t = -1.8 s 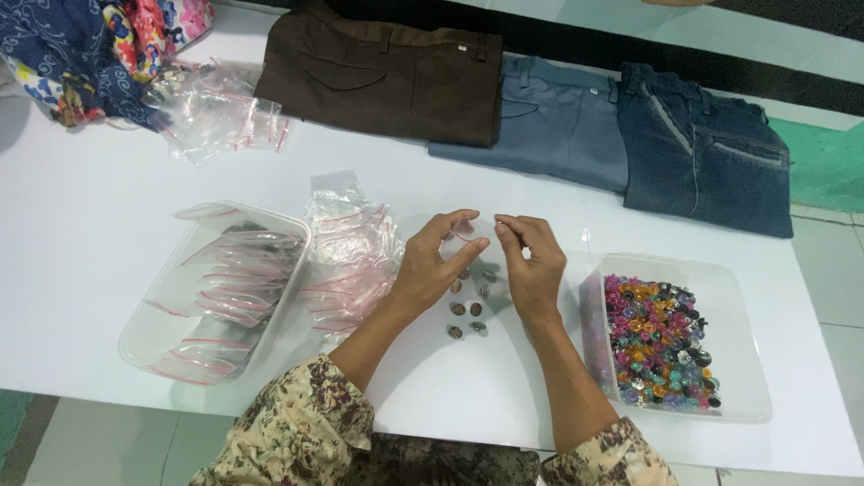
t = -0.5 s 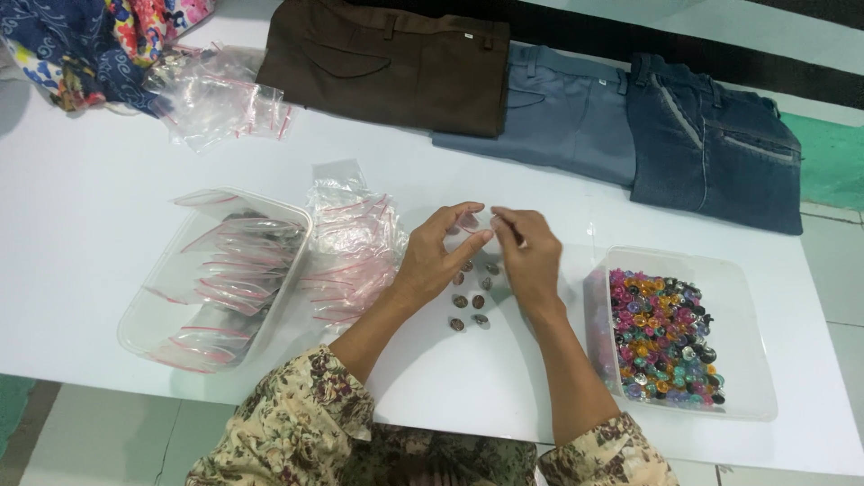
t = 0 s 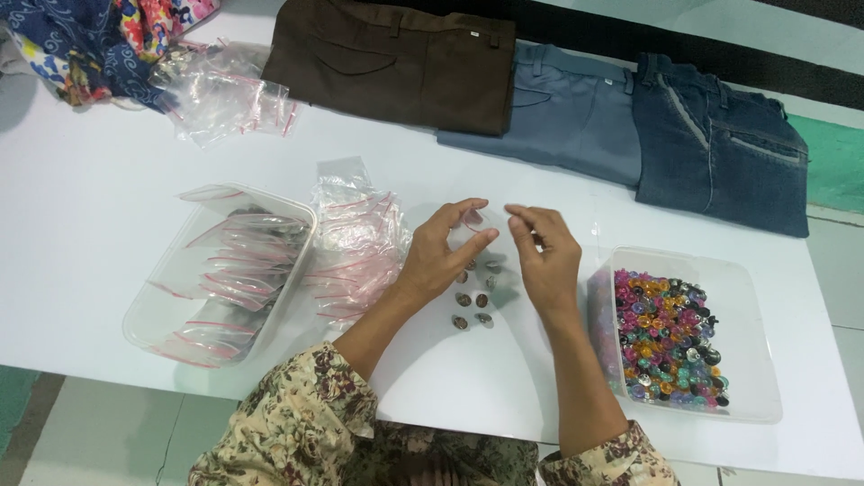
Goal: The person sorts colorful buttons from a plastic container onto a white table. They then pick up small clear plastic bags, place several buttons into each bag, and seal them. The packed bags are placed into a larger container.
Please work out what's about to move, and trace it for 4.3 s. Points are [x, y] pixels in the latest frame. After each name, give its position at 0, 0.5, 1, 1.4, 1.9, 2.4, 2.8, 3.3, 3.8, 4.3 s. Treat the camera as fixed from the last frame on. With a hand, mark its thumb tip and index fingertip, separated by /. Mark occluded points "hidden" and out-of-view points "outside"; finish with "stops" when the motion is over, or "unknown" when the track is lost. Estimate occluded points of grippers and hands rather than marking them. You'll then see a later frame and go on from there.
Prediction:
brown oval button: [471, 265] [490, 244] [512, 218] [507, 223] hidden hidden hidden hidden hidden hidden
gray oval button: [493, 266] [493, 266] [493, 266] [493, 266] [493, 266] [492, 265] [524, 217] [511, 222] hidden hidden
left hand: [493, 235]/[483, 204] [491, 226]/[482, 197] [502, 245]/[489, 204] [502, 245]/[489, 204] [495, 235]/[483, 200] [494, 237]/[482, 202] [498, 248]/[490, 210] [503, 251]/[495, 214] [486, 227]/[474, 195] [485, 226]/[471, 194]
right hand: [513, 218]/[508, 207] [467, 281]/[457, 269] [522, 219]/[513, 202] [514, 222]/[507, 203] [516, 233]/[515, 220] [492, 271]/[485, 261] [521, 221]/[518, 205] [511, 224]/[507, 212] [515, 223]/[516, 225] [458, 306]/[446, 297]

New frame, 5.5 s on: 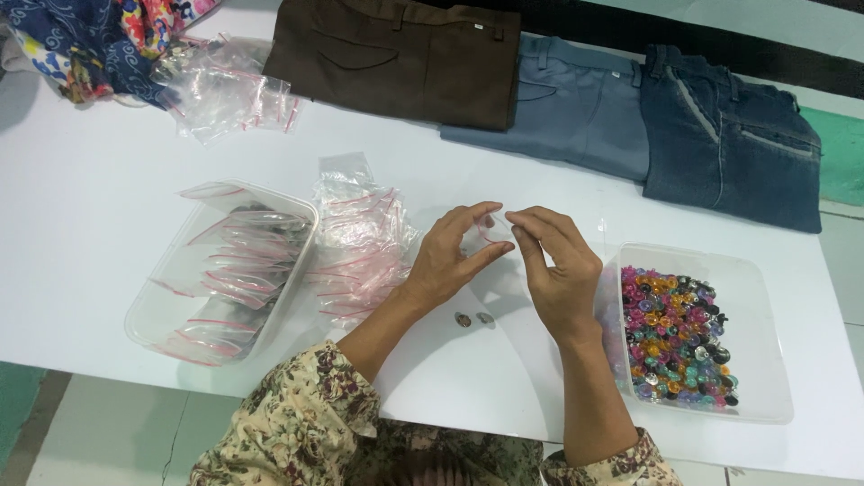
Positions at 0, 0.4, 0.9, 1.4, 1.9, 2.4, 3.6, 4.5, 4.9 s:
small clear zip bag with red seal: [491, 229] [468, 208] [474, 213] [491, 232] [496, 237] [494, 235] [515, 197] [505, 194] [513, 206]
brown oval button: [463, 319] [463, 319] [492, 281] [527, 237] [517, 237] hidden hidden hidden hidden
left hand: [509, 247]/[499, 205] [484, 216]/[471, 185] [492, 224]/[478, 192] [508, 246]/[497, 206] [512, 255]/[505, 213] [514, 251]/[513, 215] [497, 225]/[496, 203] [497, 222]/[497, 206] [500, 223]/[499, 215]
right hand: [518, 224]/[509, 214] [482, 291]/[496, 282] [459, 322]/[456, 313] [527, 238]/[530, 230] [523, 237]/[526, 227] [536, 224]/[535, 208] [495, 238]/[502, 217] [524, 217]/[514, 204] [521, 216]/[508, 219]

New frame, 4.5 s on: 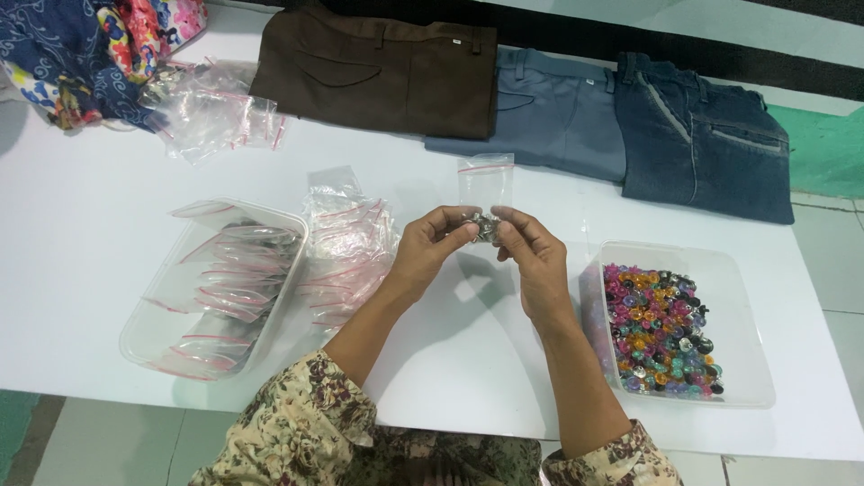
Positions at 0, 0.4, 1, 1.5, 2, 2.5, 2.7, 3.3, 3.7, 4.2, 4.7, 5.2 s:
small clear zip bag with red seal: [485, 201] [493, 212] [495, 222] [498, 221] [485, 218] [476, 207] [476, 208] [490, 222] [494, 224] [497, 231] [491, 238] [479, 232]
left hand: [478, 229]/[478, 213] [481, 230]/[480, 222] [484, 226]/[483, 220] [482, 230]/[485, 235] [476, 226]/[474, 228] [466, 215]/[469, 219] [472, 218]/[473, 223] [482, 230]/[481, 227] [484, 233]/[484, 235] [490, 241]/[488, 241] [487, 232]/[484, 222] [474, 227]/[473, 229]
right hand: [503, 222]/[494, 211] [501, 221]/[488, 225] [502, 226]/[494, 225] [501, 223]/[496, 234] [491, 231]/[491, 224] [473, 245]/[476, 237] [478, 237]/[481, 228] [491, 231]/[490, 232] [496, 225]/[491, 230] [513, 218]/[504, 226] [499, 224]/[489, 238] [482, 231]/[479, 243]

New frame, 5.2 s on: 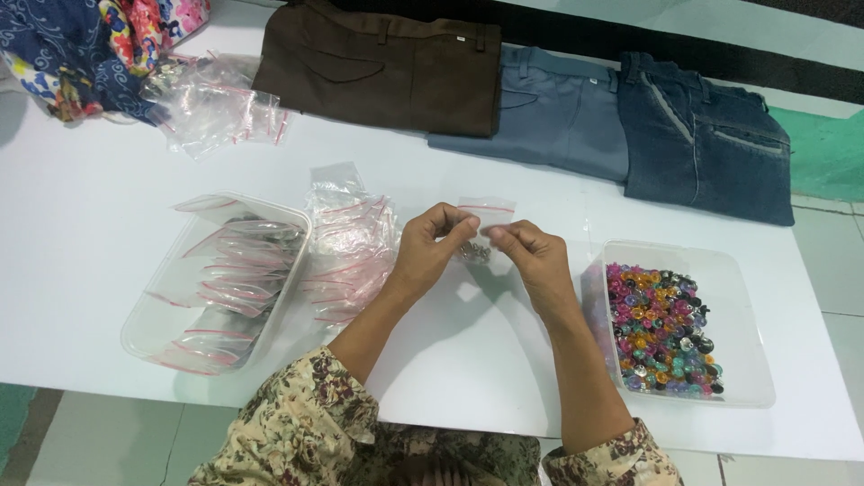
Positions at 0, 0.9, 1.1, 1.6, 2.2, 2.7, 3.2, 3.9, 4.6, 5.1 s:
right hand: [485, 227]/[482, 239] [494, 225]/[488, 231] [467, 248]/[467, 243] [461, 249]/[463, 239] [499, 225]/[493, 228] [500, 226]/[492, 227] [504, 223]/[494, 229] [487, 240]/[490, 228] [468, 242]/[472, 236] [464, 243]/[466, 242]

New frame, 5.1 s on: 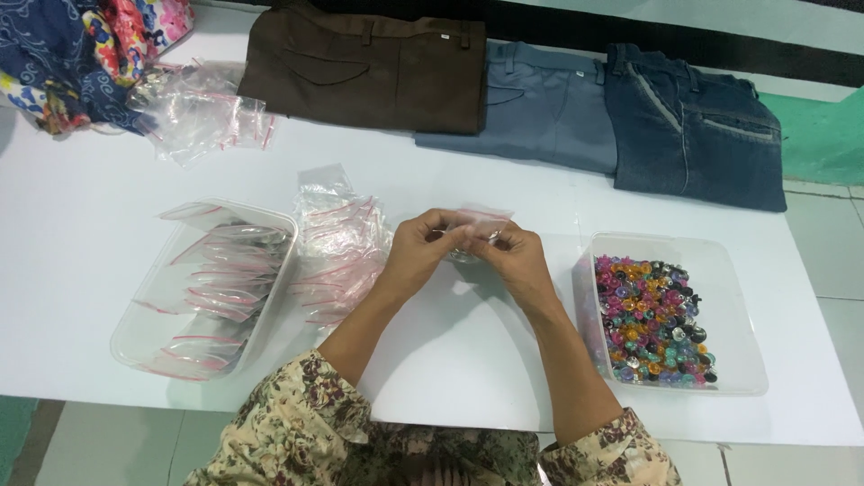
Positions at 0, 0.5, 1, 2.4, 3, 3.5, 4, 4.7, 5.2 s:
small clear zip bag with red seal: [477, 234] [475, 224] [469, 215] [284, 255] [289, 264] [277, 282] [284, 276] [298, 264] [284, 257]
left hand: [474, 230]/[471, 220] [470, 226]/[466, 217] [459, 220]/[456, 214] [258, 245]/[262, 237] [252, 254]/[259, 246] [215, 376]/[216, 349] [257, 349]/[256, 333] [270, 307]/[273, 311] [241, 313]/[269, 283]
right hand: [454, 242]/[456, 240] [459, 243]/[462, 235] [463, 236]/[464, 243] [249, 286]/[245, 267] [266, 282]/[296, 266] [258, 288]/[279, 275] [272, 282]/[283, 272] [274, 257]/[310, 262] [298, 269]/[325, 256]

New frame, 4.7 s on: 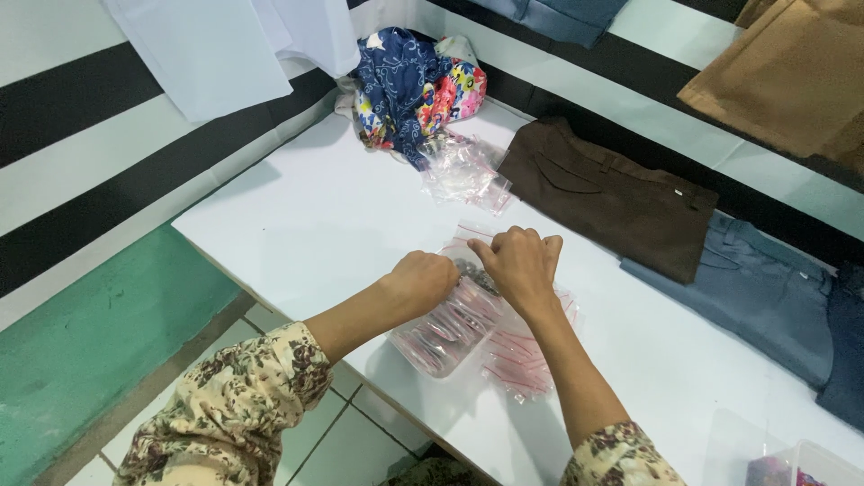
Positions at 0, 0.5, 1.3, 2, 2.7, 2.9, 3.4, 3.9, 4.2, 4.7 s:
small dark button: hidden hidden hidden hidden outside outside [718, 401] [650, 393] [649, 393] hidden
small gray shiny button: hidden hidden hidden hidden outside outside [754, 425] [668, 402] [664, 405] hidden
left hand: [435, 284]/[434, 289] [424, 275]/[449, 266] outside outside/[835, 485] outside outside [708, 399]/[702, 392] [642, 389]/[639, 385] [642, 389]/[638, 383] [709, 395]/[716, 383]
right hand: [473, 246]/[492, 264] [508, 257]/[518, 261] outside outside outside outside [763, 434]/[755, 414] [680, 407]/[675, 405] [674, 411]/[671, 401] [733, 433]/[734, 416]

